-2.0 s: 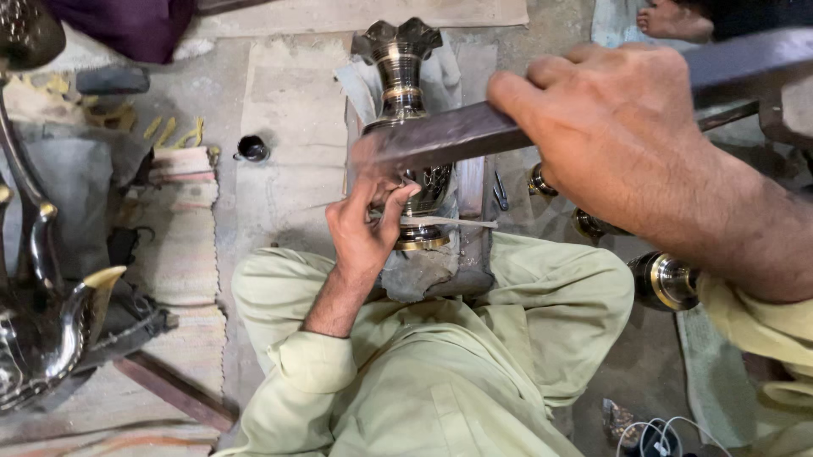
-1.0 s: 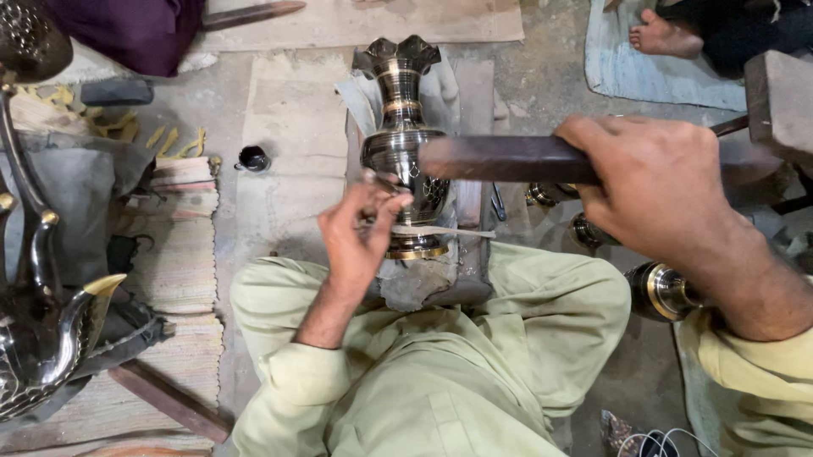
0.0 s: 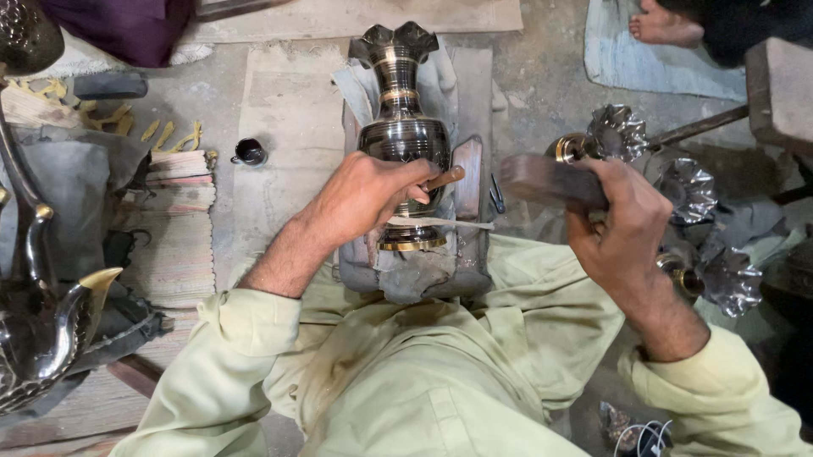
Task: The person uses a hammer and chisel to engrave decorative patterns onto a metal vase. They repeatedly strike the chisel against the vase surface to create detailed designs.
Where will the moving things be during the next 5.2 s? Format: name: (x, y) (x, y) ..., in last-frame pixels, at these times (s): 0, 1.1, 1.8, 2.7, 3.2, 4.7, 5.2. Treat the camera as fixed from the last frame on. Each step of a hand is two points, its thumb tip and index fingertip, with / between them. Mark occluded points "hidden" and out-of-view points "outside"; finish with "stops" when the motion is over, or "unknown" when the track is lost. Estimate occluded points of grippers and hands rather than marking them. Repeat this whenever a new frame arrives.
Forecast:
dark wooden mallet stick: (578, 187) (552, 112) (536, 176) (557, 183) (578, 177) (600, 161) (576, 178)
small wooden-handled chisel: (434, 183) (375, 198) (394, 159) (447, 180) (441, 187) (429, 186) (448, 183)
left hand: (407, 191)/(435, 171) (395, 196)/(380, 188) (417, 180)/(412, 152) (425, 191)/(444, 171) (410, 196)/(435, 175) (411, 196)/(432, 174) (413, 200)/(444, 176)
right hand: (573, 195)/(579, 160) (494, 128)/(467, 102) (528, 202)/(544, 176) (573, 198)/(574, 161) (580, 191)/(582, 154) (585, 177)/(570, 131) (589, 201)/(586, 162)

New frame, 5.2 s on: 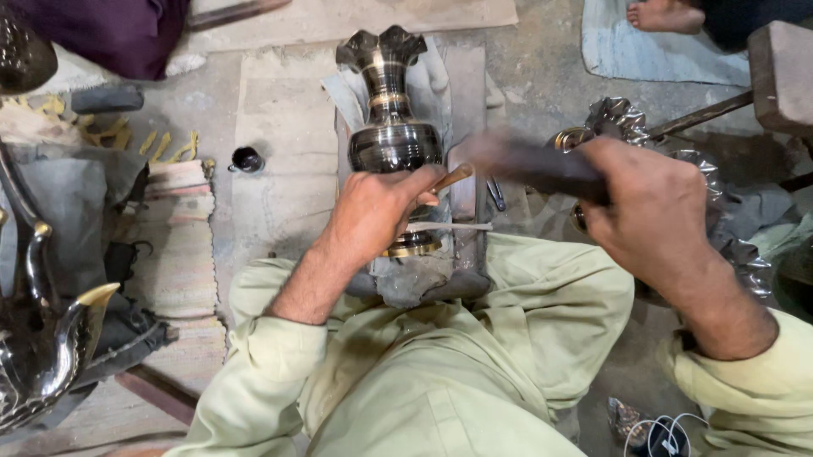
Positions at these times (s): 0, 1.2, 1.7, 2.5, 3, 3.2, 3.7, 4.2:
dark wooden mallet stick: (572, 173) (567, 172) (649, 90) (553, 115) (599, 132) (608, 128) (596, 144) (509, 236)
small wooden-handled chisel: (442, 183) (444, 177) (422, 171) (376, 195) (404, 177) (408, 175) (419, 161) (392, 171)
left hand: (407, 201)/(437, 176) (405, 183)/(435, 170) (390, 191)/(417, 166) (401, 187)/(387, 174) (406, 185)/(403, 168) (409, 186)/(412, 160) (410, 183)/(414, 156) (426, 198)/(410, 191)
right hand: (586, 196)/(581, 156) (578, 195)/(579, 157) (581, 123)/(612, 94) (535, 136)/(501, 107) (577, 142)/(555, 108) (585, 139)/(566, 106) (580, 164)/(574, 122) (491, 238)/(489, 226)

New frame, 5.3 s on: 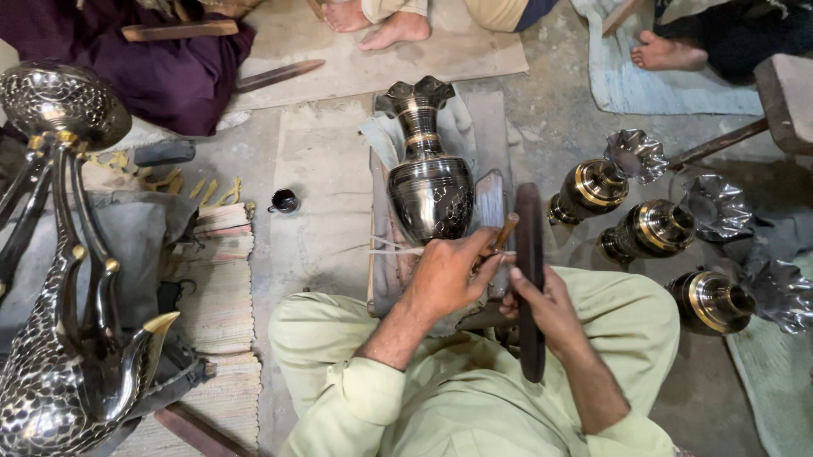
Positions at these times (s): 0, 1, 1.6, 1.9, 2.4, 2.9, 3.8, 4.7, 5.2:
dark wooden mallet stick: (530, 282) (731, 288) outside outside (572, 292) (536, 253) (545, 249) stops
black and gold metal vase: (428, 182) (405, 213) (399, 200) (401, 195) (417, 192) (430, 182) (425, 183) (432, 182) (425, 178)
right hand: (511, 270)/(506, 260) (693, 281)/(714, 268) (674, 420)/(682, 395) (673, 410)/(691, 394) (568, 297)/(575, 297) (533, 269)/(545, 236) (546, 309)/(543, 304) (535, 271)/(541, 264) (560, 290)/(570, 258)

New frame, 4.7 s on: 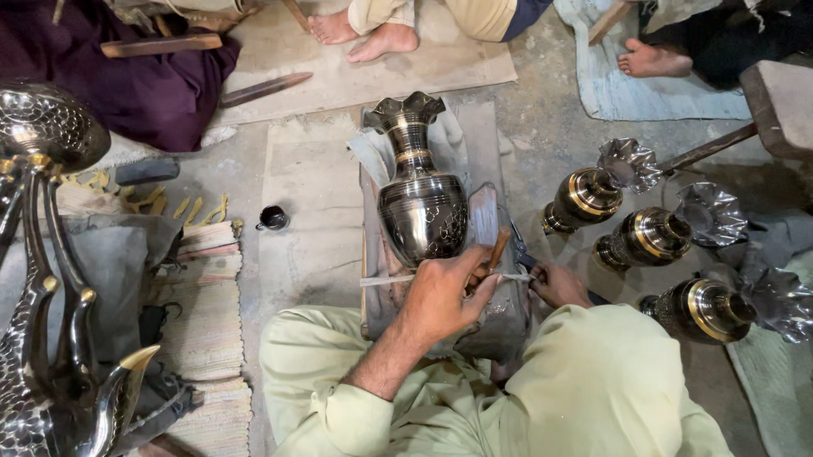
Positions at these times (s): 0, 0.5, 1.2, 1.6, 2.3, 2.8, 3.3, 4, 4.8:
dark wooden mallet stick: (559, 279) (559, 279) (559, 279) hidden hidden (625, 264) (611, 219) (664, 130) (647, 60)
small wooden-handled chisel: (495, 254) (496, 256) (499, 262) (493, 262) (492, 256) (470, 258) (408, 177) (478, 153) (459, 156)
black and gold metal vase: (422, 201) (407, 191) (399, 182) (385, 179) (399, 173) (462, 177) stops
left hand: (495, 282)/(489, 256) (495, 282)/(488, 258) (498, 284)/(490, 260) (491, 284)/(487, 259) (488, 283)/(485, 252) (481, 279)/(475, 258) (427, 215)/(417, 188) (472, 181)/(474, 141) (456, 183)/(447, 155)
right hand: (528, 282)/(533, 274) (552, 300)/(562, 268) (553, 319)/(565, 293) (567, 321)/(579, 298) (571, 352)/(575, 334) (576, 301)/(578, 297) (519, 267)/(504, 249) (561, 202)/(576, 182) (594, 130)/(591, 91)

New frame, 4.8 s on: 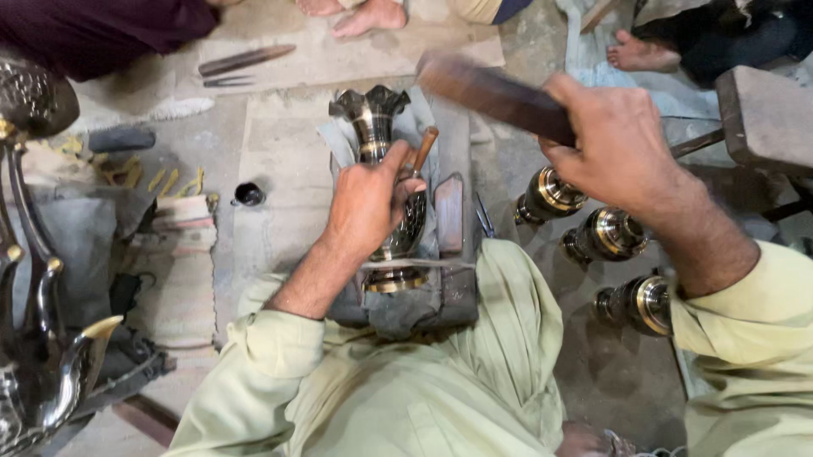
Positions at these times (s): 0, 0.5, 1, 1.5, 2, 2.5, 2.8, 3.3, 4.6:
dark wooden mallet stick: (533, 112) (557, 105) (533, 120) (532, 179) (551, 169) (550, 194) (583, 204) (597, 173) (516, 131)
small wooden-handled chisel: (420, 156) (402, 160) (387, 194) (426, 148) (452, 167) (464, 178) (465, 191) (450, 164) (381, 144)
left hand: (418, 182)/(408, 155) (416, 178)/(397, 165) (413, 186)/(390, 184) (426, 181)/(426, 149) (437, 196)/(446, 166) (439, 206)/(461, 178) (441, 211)/(461, 187) (436, 194)/(445, 160) (403, 171)/(388, 151)
right hand: (547, 140)/(545, 102) (538, 124)/(525, 87) (523, 128)/(509, 97) (513, 219)/(512, 189) (542, 193)/(557, 162) (548, 217)/(565, 197) (546, 226)/(565, 203) (552, 201)/(574, 182) (532, 163)/(534, 129)

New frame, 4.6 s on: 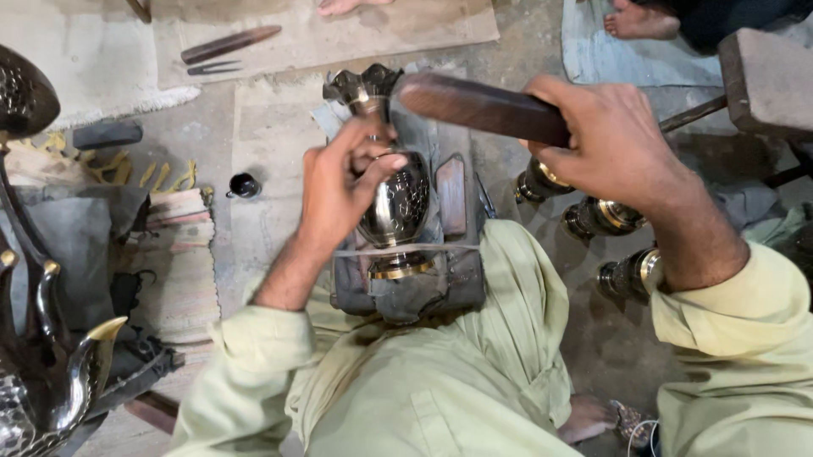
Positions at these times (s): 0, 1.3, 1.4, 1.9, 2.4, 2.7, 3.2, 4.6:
dark wooden mallet stick: (521, 117) (500, 107) (511, 109) (484, 105) (518, 136) (569, 122) (538, 133) (463, 145)
small wooden-handled chisel: (376, 133) (373, 190) (373, 188) (363, 195) (400, 137) (432, 149) (422, 153) (371, 224)
left hand: (400, 160)/(384, 140) (399, 184)/(377, 181) (398, 186)/(376, 186) (389, 184)/(368, 185) (409, 168)/(406, 144) (425, 181)/(428, 145) (412, 182)/(405, 158) (393, 202)/(378, 192)
right hand: (534, 147)/(535, 112) (495, 111)/(475, 83) (496, 116)/(473, 92) (509, 103)/(497, 74) (521, 173)/(533, 143) (536, 154)/(556, 135) (544, 150)/(545, 108) (461, 146)/(437, 127)

